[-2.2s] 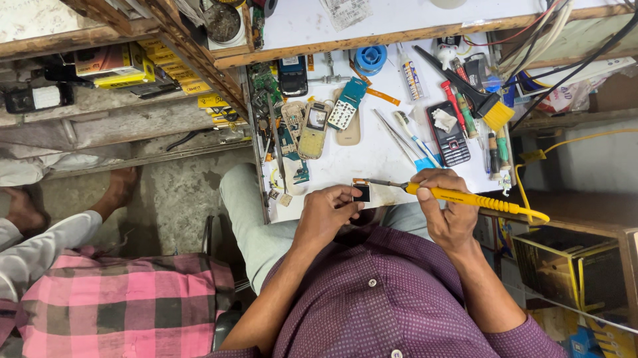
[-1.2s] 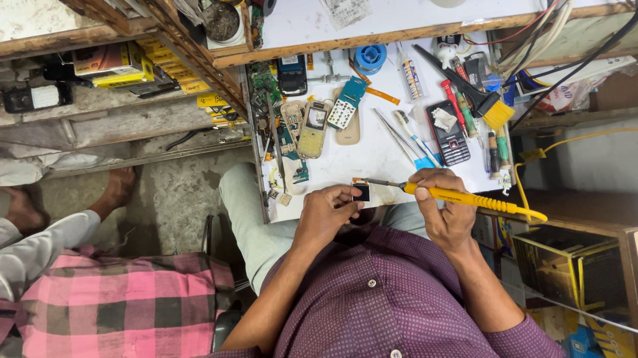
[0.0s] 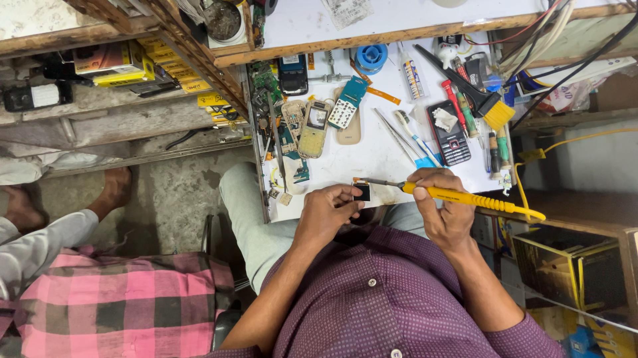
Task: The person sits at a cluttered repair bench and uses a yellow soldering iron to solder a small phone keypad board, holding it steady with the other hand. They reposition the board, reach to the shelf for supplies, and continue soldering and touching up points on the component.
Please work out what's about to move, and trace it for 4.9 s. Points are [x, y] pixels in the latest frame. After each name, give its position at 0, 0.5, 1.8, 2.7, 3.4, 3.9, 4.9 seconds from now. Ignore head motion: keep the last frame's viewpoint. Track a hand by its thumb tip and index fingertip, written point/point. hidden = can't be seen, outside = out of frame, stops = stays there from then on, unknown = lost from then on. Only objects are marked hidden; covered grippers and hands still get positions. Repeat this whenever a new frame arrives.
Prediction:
yellow soldering iron: [450, 195] [449, 195] [446, 194] [445, 194] [443, 193] [442, 195] [519, 186]
small black LCD screen with orange ribbon: [363, 192] [363, 192] [363, 192] [362, 192] [363, 191] [362, 191] [358, 172]
left hand: [359, 204]/[360, 195] [361, 205]/[361, 196] [361, 204]/[360, 195] [360, 205]/[360, 195] [361, 205]/[360, 195] [360, 205]/[360, 195] [353, 181]/[347, 161]
right hand: [417, 186]/[425, 181] [416, 186]/[424, 181] [413, 186]/[422, 180] [411, 187]/[420, 180] [410, 187]/[418, 181] [408, 188]/[415, 181] [507, 175]/[509, 171]

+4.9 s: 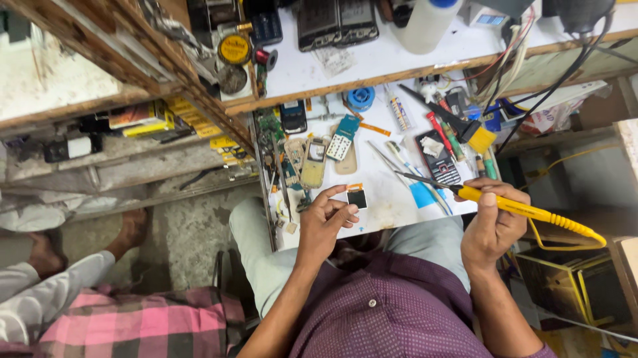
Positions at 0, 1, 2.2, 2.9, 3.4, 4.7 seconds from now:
yellow soldering iron: [500, 203] [511, 206] [498, 207] [498, 207] [470, 217] [427, 225]
small black LCD screen with orange ribbon: [356, 198] [365, 165] [367, 196] stops
teal phone keypad board: [343, 137] [343, 137] [341, 137] [342, 137] [347, 183] [342, 182]
left hand: [352, 207]/[346, 189] [357, 164]/[352, 156] [344, 152]/[328, 134] [340, 142]/[336, 130] [346, 192]/[340, 188] [341, 195]/[337, 185]
right hand: [488, 193]/[490, 190] [502, 197]/[502, 192] [476, 196]/[485, 186] [471, 196]/[488, 187] [450, 211]/[461, 203] [394, 212]/[404, 204]

